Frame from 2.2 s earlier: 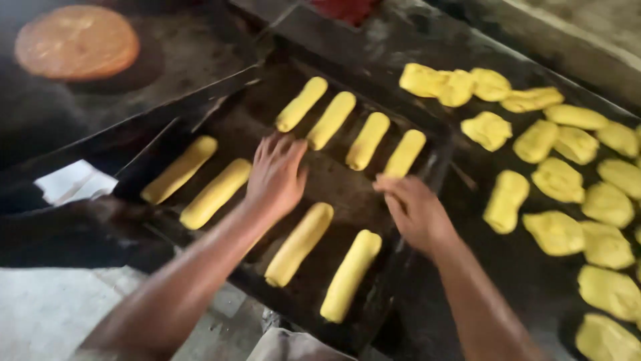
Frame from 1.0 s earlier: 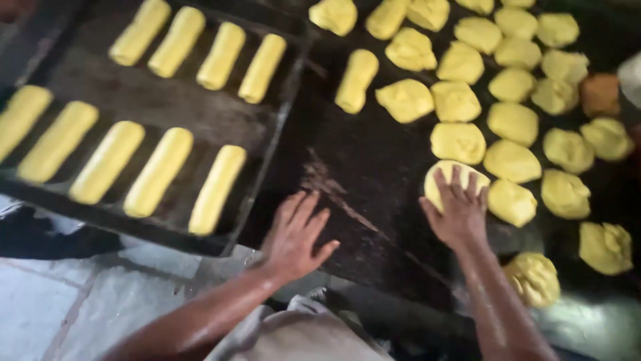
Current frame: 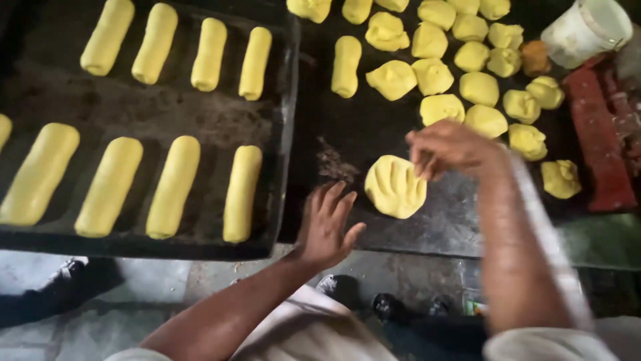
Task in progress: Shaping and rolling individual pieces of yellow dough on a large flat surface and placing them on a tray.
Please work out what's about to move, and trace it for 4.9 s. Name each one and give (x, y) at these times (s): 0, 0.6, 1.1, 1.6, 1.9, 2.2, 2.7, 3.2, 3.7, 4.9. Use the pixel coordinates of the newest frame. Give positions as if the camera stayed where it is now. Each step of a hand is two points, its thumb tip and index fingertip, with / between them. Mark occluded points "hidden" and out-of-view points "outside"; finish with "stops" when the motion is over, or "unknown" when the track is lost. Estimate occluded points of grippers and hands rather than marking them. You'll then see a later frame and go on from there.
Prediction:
yellow dough piece: (396, 187) (422, 183) (435, 187) (406, 151) (401, 151) (440, 151) (420, 157) (403, 157) (431, 144) (408, 149)
left hand: (363, 222)/(354, 189) (431, 147)/(412, 123) (446, 249)/(442, 209) (427, 162)/(425, 147) (417, 157)/(416, 142) (442, 172)/(437, 147) (453, 92)/(430, 88) (394, 109)/(376, 119) (384, 132)/(375, 121) (418, 107)/(408, 111)
right hand: (406, 144)/(404, 162) (411, 161)/(423, 120) (420, 213)/(418, 195) (408, 144)/(409, 141) (412, 143)/(411, 137) (443, 170)/(447, 144) (446, 102)/(448, 86) (437, 125)/(430, 126) (472, 151)/(481, 145) (417, 123)/(412, 129)

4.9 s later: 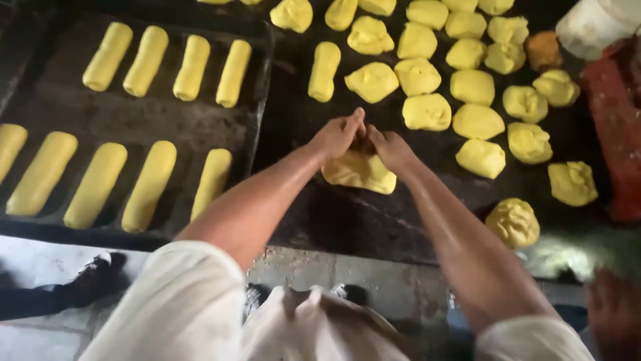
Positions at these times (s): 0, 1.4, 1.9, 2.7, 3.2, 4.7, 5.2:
yellow dough piece: (359, 168) (350, 170) (342, 192) (365, 185) (353, 157) outside (5, 71)
left hand: (364, 124)/(358, 128) (371, 140)/(354, 138) (341, 245)/(329, 201) (376, 204)/(359, 172) (369, 158)/(357, 145) outside (2, 106)/(1, 89)
right hand: (370, 141)/(370, 146) (357, 138)/(362, 140) (340, 248)/(350, 209) (373, 211)/(371, 177) (367, 174)/(366, 143) outside (50, 34)/(45, 33)

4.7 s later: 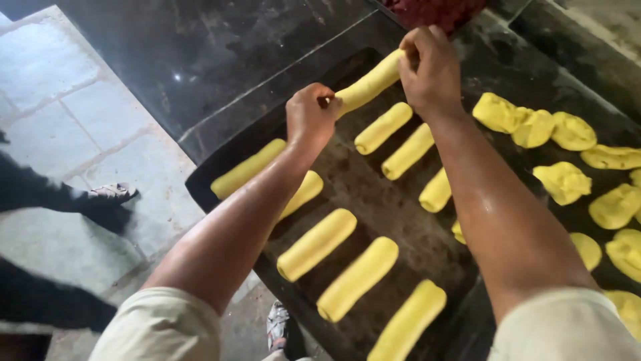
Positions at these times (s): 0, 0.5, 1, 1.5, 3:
yellow dough piece: (369, 83) (343, 97) (337, 85) (329, 76) (329, 76)
yellow dough log: (384, 127) (384, 127) (384, 127) (364, 106) (356, 97)
left hand: (339, 102)/(333, 97) (318, 116)/(327, 105) (327, 127)/(341, 115) (336, 121)/(344, 117) (356, 171)/(369, 144)
right hand: (399, 59)/(405, 52) (379, 80)/(375, 76) (415, 87)/(409, 82) (382, 90)/(384, 74) (517, 168)/(522, 150)

